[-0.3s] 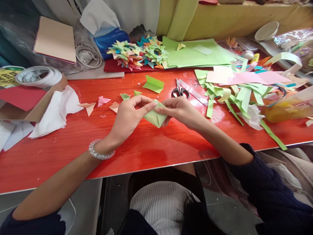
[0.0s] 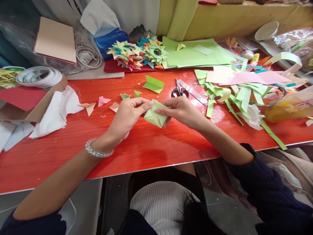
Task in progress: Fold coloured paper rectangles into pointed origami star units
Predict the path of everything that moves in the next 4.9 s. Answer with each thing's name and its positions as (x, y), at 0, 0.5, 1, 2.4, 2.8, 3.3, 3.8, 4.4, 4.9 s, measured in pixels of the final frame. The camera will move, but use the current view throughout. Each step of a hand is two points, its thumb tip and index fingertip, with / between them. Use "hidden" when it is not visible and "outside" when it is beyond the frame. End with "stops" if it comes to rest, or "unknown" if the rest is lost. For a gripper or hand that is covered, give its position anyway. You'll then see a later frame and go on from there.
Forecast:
light green folded origami paper: (156, 114) (158, 103) (156, 107) (150, 104) (148, 114) (153, 113) (152, 108) (156, 101) (156, 98)
left hand: (157, 101)/(156, 108) (158, 104)/(157, 105) (157, 105)/(154, 107) (158, 104)/(156, 106) (153, 98)/(151, 112) (155, 104)/(152, 109) (153, 106)/(153, 100) (151, 102)/(155, 92) (149, 101)/(154, 99)
right hand: (152, 111)/(162, 118) (156, 102)/(160, 108) (156, 105)/(158, 107) (147, 117)/(150, 122) (145, 121)/(152, 127) (156, 102)/(160, 111) (156, 103)/(157, 105) (161, 98)/(161, 94) (163, 97)/(160, 98)

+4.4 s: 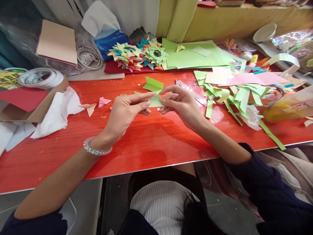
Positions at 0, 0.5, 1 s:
left hand: (151, 102)/(155, 93) (149, 102)/(154, 99) (156, 102)/(154, 100)
right hand: (161, 99)/(161, 94) (163, 98)/(160, 98) (158, 101)/(159, 103)

